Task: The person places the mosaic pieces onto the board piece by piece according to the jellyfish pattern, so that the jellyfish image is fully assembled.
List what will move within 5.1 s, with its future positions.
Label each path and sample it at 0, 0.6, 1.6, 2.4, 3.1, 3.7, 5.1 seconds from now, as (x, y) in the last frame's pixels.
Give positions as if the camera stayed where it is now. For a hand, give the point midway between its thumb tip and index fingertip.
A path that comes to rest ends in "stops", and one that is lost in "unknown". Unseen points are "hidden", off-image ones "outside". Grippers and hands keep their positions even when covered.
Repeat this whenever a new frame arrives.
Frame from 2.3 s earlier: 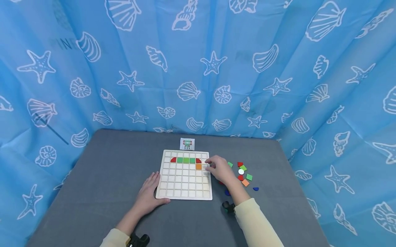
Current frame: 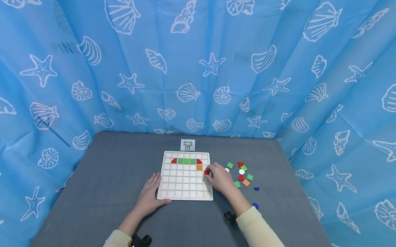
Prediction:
green square tile: (230, 165) (230, 165) (230, 165) (230, 165) (229, 165) (222, 163) (191, 171)
right hand: (208, 175) (201, 174) (216, 171) (232, 166) (234, 166) (226, 163) (194, 172)

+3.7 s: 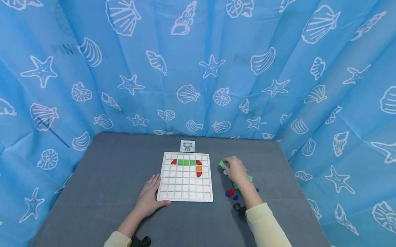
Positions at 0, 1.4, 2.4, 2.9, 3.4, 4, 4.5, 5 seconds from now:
green square tile: (222, 164) (190, 172) stops
right hand: (226, 164) (193, 173) (195, 175) (195, 175) (196, 174) (217, 165) (244, 165) (248, 169)

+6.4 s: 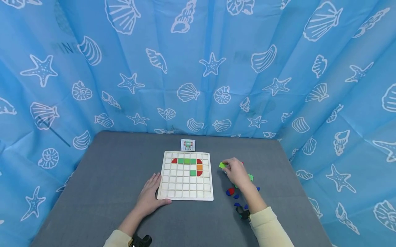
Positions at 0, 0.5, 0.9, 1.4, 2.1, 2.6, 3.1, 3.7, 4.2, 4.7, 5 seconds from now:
lime green square tile: (222, 165) (207, 165) (199, 166) (191, 169) (186, 172) stops
green square tile: (237, 184) (237, 184) (237, 184) (237, 184) (237, 184) (237, 184) (237, 184) (237, 184) (237, 184) (237, 183) (229, 179)
right hand: (226, 167) (211, 166) (202, 167) (194, 169) (189, 174) (191, 172) (208, 171) (230, 177) (240, 183) (240, 185) (232, 179)

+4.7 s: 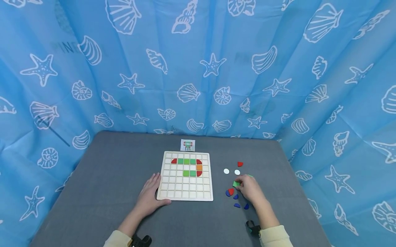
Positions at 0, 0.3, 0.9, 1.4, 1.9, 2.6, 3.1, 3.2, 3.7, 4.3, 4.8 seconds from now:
green square tile: (236, 184) (229, 179) (208, 172) (195, 170) (182, 172) stops
right hand: (239, 185) (232, 180) (210, 173) (197, 170) (185, 172) (182, 174) (187, 172) (190, 173) (208, 174) (227, 185) (233, 193)

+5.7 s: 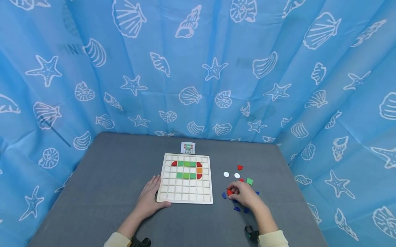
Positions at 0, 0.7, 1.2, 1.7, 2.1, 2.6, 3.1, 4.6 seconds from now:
red quarter-circle tile: (230, 192) (230, 193) (228, 185) (211, 171) (195, 168) (179, 171) (173, 174) (173, 175)
right hand: (232, 195) (233, 196) (230, 188) (214, 174) (198, 171) (182, 173) (176, 176) (199, 172)

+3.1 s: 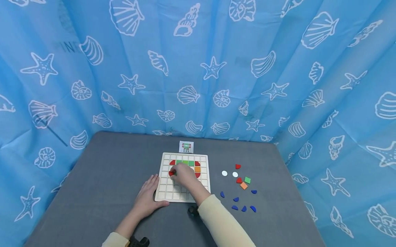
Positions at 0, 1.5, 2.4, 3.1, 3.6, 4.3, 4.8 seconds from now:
orange square tile: (244, 185) (244, 185) hidden (244, 185) (245, 186) (228, 176) (212, 168)
right hand: (174, 175) (197, 172) (233, 179) (248, 188) (249, 188) (232, 177) (216, 170)

